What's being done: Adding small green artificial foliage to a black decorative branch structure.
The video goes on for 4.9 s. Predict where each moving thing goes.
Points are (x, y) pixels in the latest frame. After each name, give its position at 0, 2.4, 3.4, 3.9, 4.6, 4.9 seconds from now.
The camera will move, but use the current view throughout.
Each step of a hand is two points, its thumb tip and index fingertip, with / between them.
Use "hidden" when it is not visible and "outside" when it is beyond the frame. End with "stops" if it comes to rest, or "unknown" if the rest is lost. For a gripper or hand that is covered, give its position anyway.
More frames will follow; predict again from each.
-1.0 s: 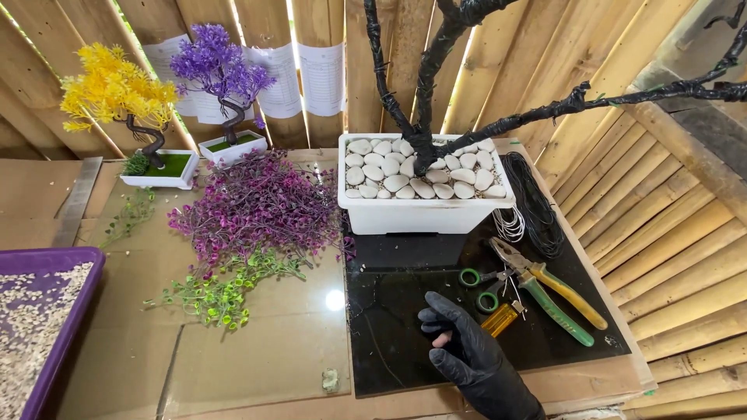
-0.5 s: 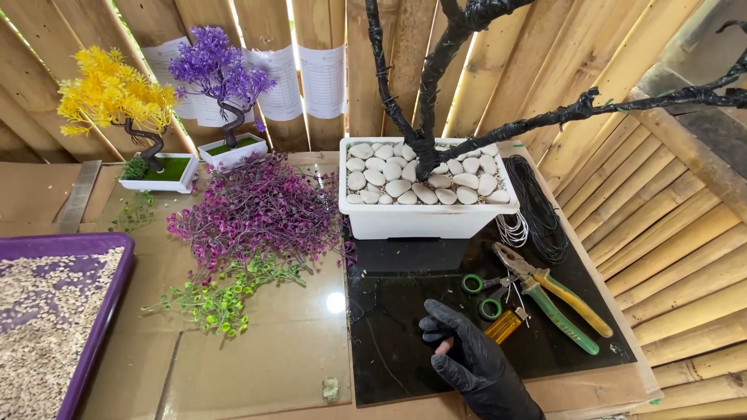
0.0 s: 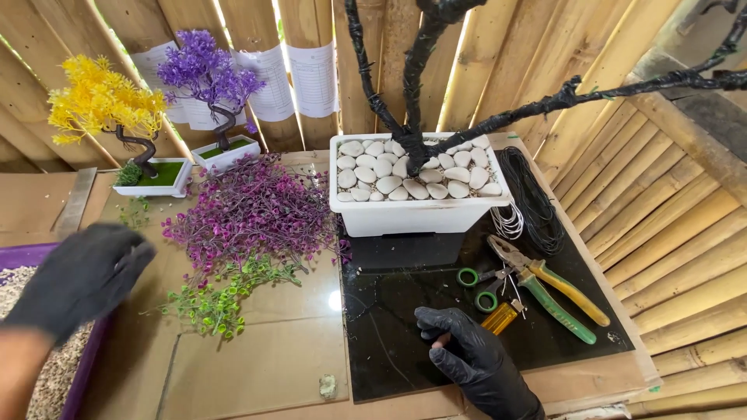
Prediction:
purple tray of gravel: (41, 338) (60, 297) (121, 273) stops
green leafy sprig: hidden hidden (209, 305) (233, 317) (408, 258) (461, 234)
bunch of green foliage: (224, 297) (224, 297) (231, 293) (245, 317) (230, 303) (230, 303)
right hand: (431, 348)/(421, 311) (429, 358)/(420, 331) (427, 362)/(416, 333) (424, 362)/(416, 335) (447, 290)/(448, 261) (440, 216)/(446, 200)

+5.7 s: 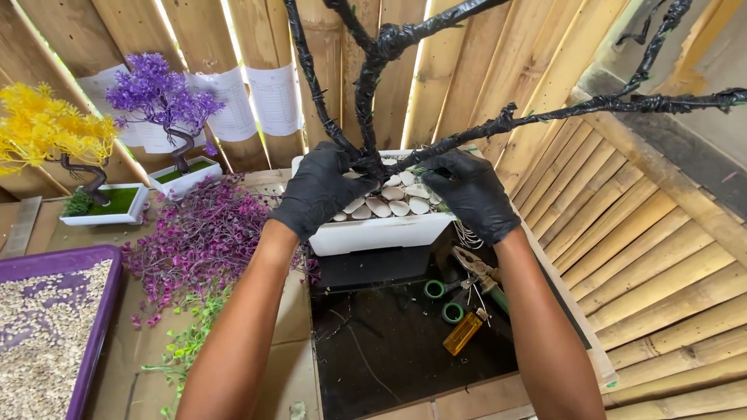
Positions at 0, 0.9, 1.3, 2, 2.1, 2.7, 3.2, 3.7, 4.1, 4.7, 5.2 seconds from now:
green leafy sprig: (437, 198) (438, 197) (439, 196) (418, 185) (415, 184) (398, 175) (392, 175) (391, 174) (393, 176) (413, 192) (410, 193)
right hand: (419, 170)/(421, 165) (383, 173)/(387, 170) (411, 153)/(412, 154) (402, 184)/(407, 185) (396, 182)/(400, 182) (391, 179)/(393, 173) (380, 180)/(382, 170) (381, 181)/(382, 174) (377, 180)/(378, 176) (382, 186)/(387, 174) (377, 181)/(383, 173)

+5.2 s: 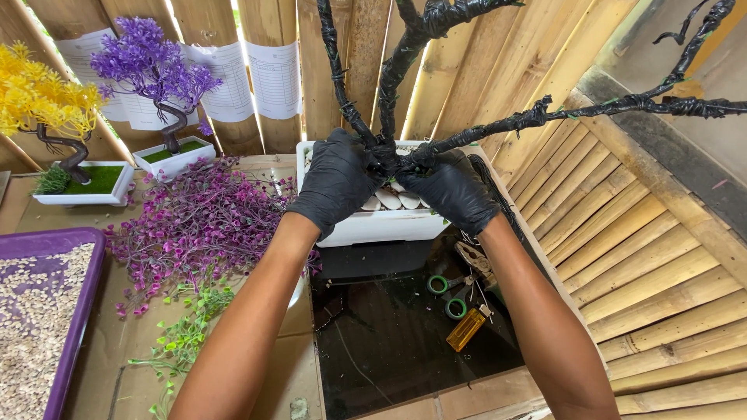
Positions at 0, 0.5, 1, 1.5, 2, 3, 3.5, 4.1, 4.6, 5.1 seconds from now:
green leafy sprig: (423, 187) (423, 187) (422, 187) (439, 194) (466, 195) (426, 208) (429, 196) (413, 170) stops
left hand: (379, 171)/(369, 158) (381, 170)/(368, 158) (382, 173)/(367, 160) (382, 173)/(367, 161) (398, 161)/(366, 145) (411, 203)/(406, 194) (369, 180)/(365, 169) (383, 175)/(380, 157) stops
right hand: (390, 173)/(396, 164) (383, 175)/(389, 163) (391, 178)/(394, 170) (407, 178)/(409, 168) (443, 188)/(442, 181) (418, 214)/(430, 178) (428, 199)/(426, 191) (405, 175)/(406, 171) (401, 177)/(402, 168) (401, 177)/(400, 166)

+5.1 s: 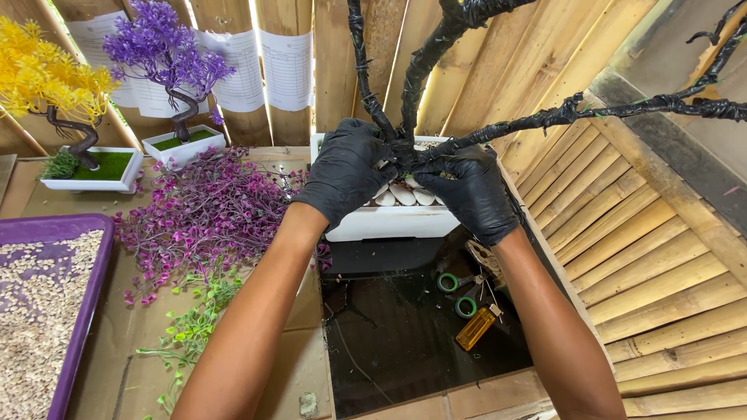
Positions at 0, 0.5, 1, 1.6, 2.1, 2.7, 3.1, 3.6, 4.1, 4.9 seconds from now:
left hand: (399, 170)/(396, 153) (402, 167)/(397, 150) (400, 172)/(395, 157) (397, 170)/(393, 157) (395, 170)/(391, 158) (396, 168)/(392, 161) (394, 169)/(389, 161) (395, 168)/(390, 160) (396, 168)/(390, 158) (392, 170)/(385, 166)
right hand: (415, 173)/(415, 162) (412, 169)/(418, 159) (402, 173)/(409, 162) (402, 174)/(408, 164) (409, 163)/(410, 152) (409, 169)/(412, 159) (397, 164)/(406, 151) (400, 164)/(405, 159) (397, 158)/(405, 151) (398, 171)/(408, 156)

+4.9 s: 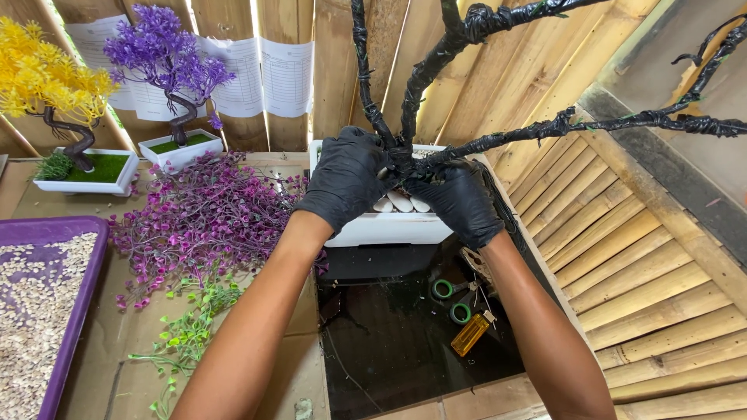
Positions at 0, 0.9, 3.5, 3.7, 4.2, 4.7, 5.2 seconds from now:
green leafy sprig: (424, 175) (442, 175) (462, 171) stops
green leafy sprig: hidden hidden (239, 309) (265, 282) (340, 275) (399, 187) (398, 189)
left hand: (390, 178)/(383, 174) (392, 176)/(384, 169) (245, 411)/(209, 345) (227, 403)/(191, 348) (349, 312)/(330, 241) (397, 183)/(401, 169) (398, 186)/(405, 173)
right hand: (397, 179)/(406, 165) (407, 185)/(420, 166) (284, 297)/(278, 302) (295, 291)/(299, 309) (402, 284)/(389, 269) (451, 185)/(448, 178) (428, 185)/(432, 183)

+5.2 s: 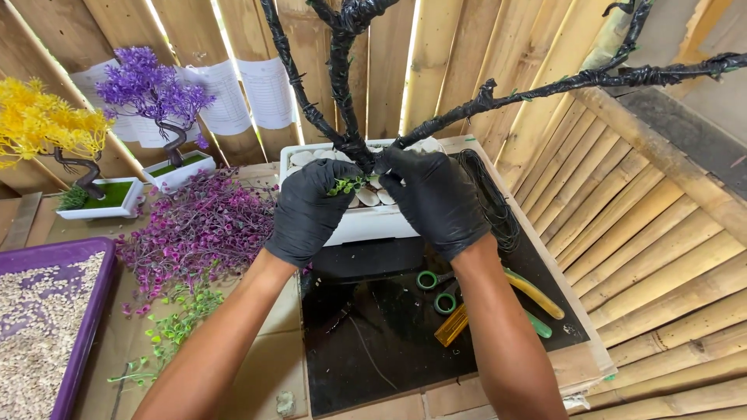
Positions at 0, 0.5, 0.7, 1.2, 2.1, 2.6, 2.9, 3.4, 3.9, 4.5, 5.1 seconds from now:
green leafy sprig: (351, 184) (346, 181) (357, 167) (357, 165) (358, 171) (360, 167) (359, 167) (360, 175) (366, 177) (368, 164) (373, 166)
left hand: (355, 182)/(358, 168) (352, 178)/(351, 170) (340, 180)/(340, 168) (348, 173)/(340, 166) (356, 174)/(351, 171) (351, 179)/(351, 178) (353, 181)/(352, 180) (357, 184)/(355, 179) (360, 191)/(363, 179) (359, 195)/(363, 179) (365, 197)/(361, 176)
right hand: (380, 177)/(382, 175) (364, 179)/(361, 168) (369, 177)/(371, 170) (366, 177)/(368, 173) (362, 176)/(358, 160) (364, 172)/(362, 162) (364, 171)/(363, 162) (361, 181)/(359, 163) (351, 180)/(375, 177) (364, 209)/(371, 162) (355, 194)/(375, 156)

